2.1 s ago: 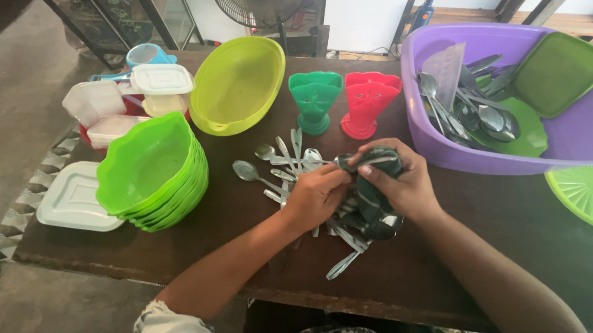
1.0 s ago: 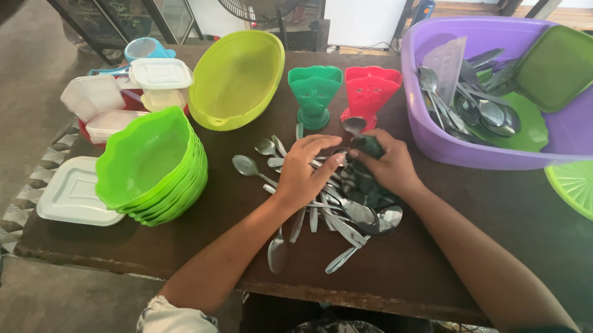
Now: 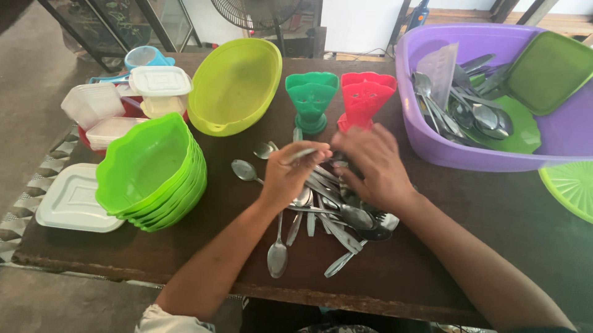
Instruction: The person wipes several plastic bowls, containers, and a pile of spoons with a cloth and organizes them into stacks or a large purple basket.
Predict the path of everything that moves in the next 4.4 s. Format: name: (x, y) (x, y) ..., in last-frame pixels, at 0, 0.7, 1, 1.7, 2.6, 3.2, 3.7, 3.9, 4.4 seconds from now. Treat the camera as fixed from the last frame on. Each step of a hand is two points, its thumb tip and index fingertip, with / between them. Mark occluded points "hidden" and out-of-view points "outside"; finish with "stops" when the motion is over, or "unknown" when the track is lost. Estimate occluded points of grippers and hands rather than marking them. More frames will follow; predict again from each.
dark green checked cloth: (352, 183) (371, 176) stops
steel spoon: (313, 154) (397, 288) (398, 298) (351, 124) (326, 147) (353, 135) (422, 77) (454, 44) (412, 67)
left hand: (318, 155)/(322, 146) (333, 175)/(327, 140) (329, 175)/(324, 140) (328, 169)/(331, 147) (325, 159)/(329, 154) (341, 150)/(345, 145) (368, 106)/(376, 89) (357, 114)/(362, 85) (357, 119)/(361, 89)
right hand: (343, 170)/(351, 131) (374, 245)/(384, 239) (378, 264)/(388, 255) (360, 149)/(353, 153) (346, 166)/(336, 168) (367, 145)/(372, 127) (435, 85)/(435, 58) (458, 46)/(472, 20) (419, 56)/(435, 32)

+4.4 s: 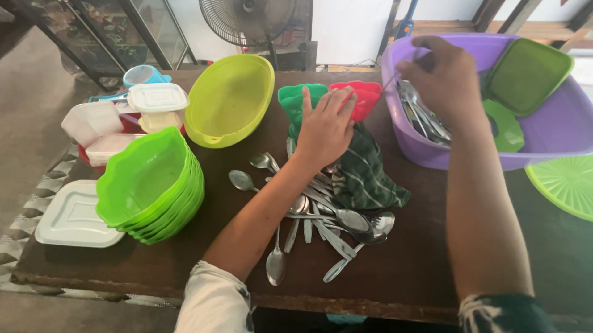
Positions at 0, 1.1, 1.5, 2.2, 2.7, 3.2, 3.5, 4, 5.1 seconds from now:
dark green checked cloth: (365, 174) (365, 174) (365, 174) (365, 174) (365, 174) (365, 174) (365, 174) (358, 187) (363, 178)
steel spoon: (398, 74) (384, 78) (380, 82) (385, 84) stops
left hand: (349, 124)/(352, 96) (348, 125)/(351, 98) (346, 126)/(351, 100) (346, 125)/(351, 102) (347, 125)/(351, 104) (346, 114)/(349, 93) (332, 109)/(334, 85) (306, 162)/(305, 158) (325, 171)/(316, 167)
right hand: (404, 64)/(418, 42) (379, 92)/(387, 71) (388, 78)/(388, 74) (383, 90)/(389, 76) (381, 90)/(386, 83) (392, 77)/(388, 69) (373, 110)/(372, 96) (345, 166)/(346, 144) (369, 165)/(367, 151)

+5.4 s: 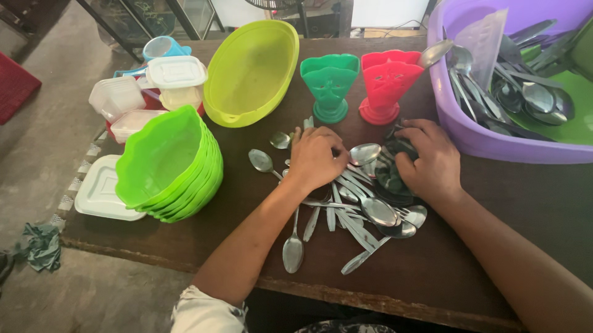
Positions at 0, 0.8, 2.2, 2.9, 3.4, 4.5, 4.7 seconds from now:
dark green checked cloth: (393, 168) (391, 166) (376, 157) (400, 143) (388, 157) (395, 160) (410, 149)
steel spoon: (350, 157) (318, 102) hidden (335, 126) hidden (361, 152) (352, 134)
left hand: (347, 157)/(342, 156) (315, 118)/(316, 110) (356, 166)/(355, 161) (326, 138)/(328, 126) (350, 166)/(361, 156) (350, 158)/(352, 147) (338, 148)/(342, 136)
right hand: (404, 152)/(401, 136) (404, 153)/(401, 134) (393, 163)/(389, 142) (410, 150)/(424, 124) (394, 162)/(402, 134) (403, 155)/(412, 133) (414, 144)/(434, 123)

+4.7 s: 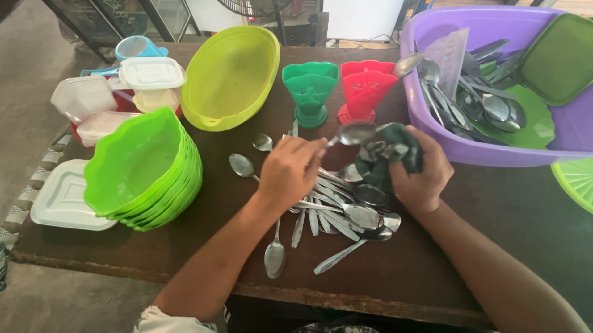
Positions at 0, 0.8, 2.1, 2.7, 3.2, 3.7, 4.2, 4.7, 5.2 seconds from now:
dark green checked cloth: (389, 155) (371, 183) (367, 169) (360, 176) (357, 181) (353, 179) (358, 173) (363, 171) (357, 176)
steel spoon: (335, 141) (359, 159) (360, 132) (326, 149) (325, 151) (319, 150) (307, 139) (293, 131) (325, 161)
left hand: (323, 153)/(326, 142) (341, 173)/(354, 154) (349, 164)/(352, 143) (331, 151)/(336, 150) (332, 154)/(340, 155) (325, 150)/(333, 152) (302, 134)/(311, 134) (289, 127)/(296, 127) (337, 164)/(339, 158)
right hand: (393, 150)/(411, 130) (368, 163)/(375, 147) (372, 158)/(374, 143) (366, 171)/(364, 155) (367, 173)/(362, 153) (361, 168)/(358, 155) (371, 169)/(365, 152) (373, 163)/(373, 149) (359, 168)/(366, 143)

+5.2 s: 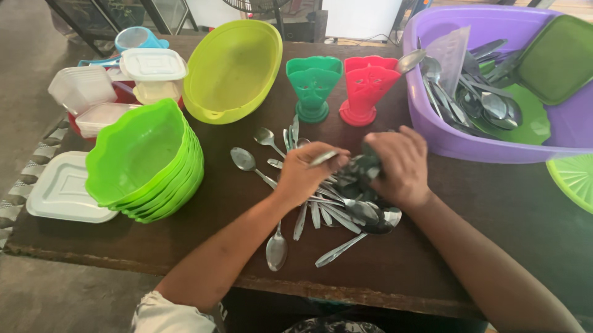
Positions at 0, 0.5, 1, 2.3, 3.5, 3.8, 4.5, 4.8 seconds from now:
dark green checked cloth: (361, 172) (358, 173) (364, 169) (372, 144) (372, 144) (372, 144) (356, 163) (370, 143)
steel spoon: (330, 156) (325, 146) (298, 125) (250, 79) (247, 92) (253, 95) stops
steel spoon: hidden hidden hidden hidden hidden hidden (304, 161) (330, 173)
yellow-green oval plastic bowl: (233, 71) (233, 71) (233, 71) (221, 76) (227, 86) (226, 86) (239, 86) (239, 86)
left hand: (342, 159)/(344, 153) (330, 147)/(336, 145) (287, 119)/(294, 118) (210, 104)/(199, 80) (228, 117)/(227, 111) (231, 115)/(228, 103) (308, 162)/(302, 152) (330, 179)/(333, 168)
right hand: (364, 164)/(372, 138) (364, 165)/(365, 151) (374, 161)/(372, 147) (250, 119)/(238, 100) (242, 114)/(248, 111) (288, 116)/(278, 102) (360, 168)/(368, 135) (383, 149)/(396, 142)

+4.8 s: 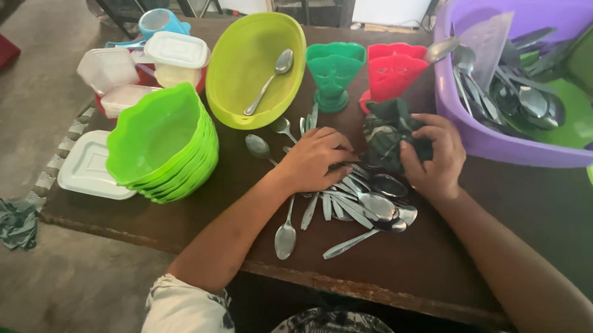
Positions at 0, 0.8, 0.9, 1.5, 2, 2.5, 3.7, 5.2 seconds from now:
dark green checked cloth: (391, 135) (375, 142) (377, 145) (389, 141) (382, 144) (399, 136) (407, 134) (410, 149)
steel spoon: (347, 165) (350, 150) (351, 148) (354, 137) (357, 144) (359, 132) (357, 121) (376, 142)
left hand: (347, 171)/(350, 159) (342, 148)/(344, 142) (346, 150)/(350, 143) (337, 140)/(342, 137) (347, 147)/(352, 141) (336, 139)/(344, 132) (338, 131)/(340, 125) (360, 152)/(372, 140)
right hand: (404, 142)/(419, 134) (381, 163)/(398, 130) (384, 162)/(393, 131) (392, 155)/(403, 140) (391, 160)/(401, 138) (400, 154)/(414, 130) (417, 141)/(432, 115) (408, 145)/(419, 129)

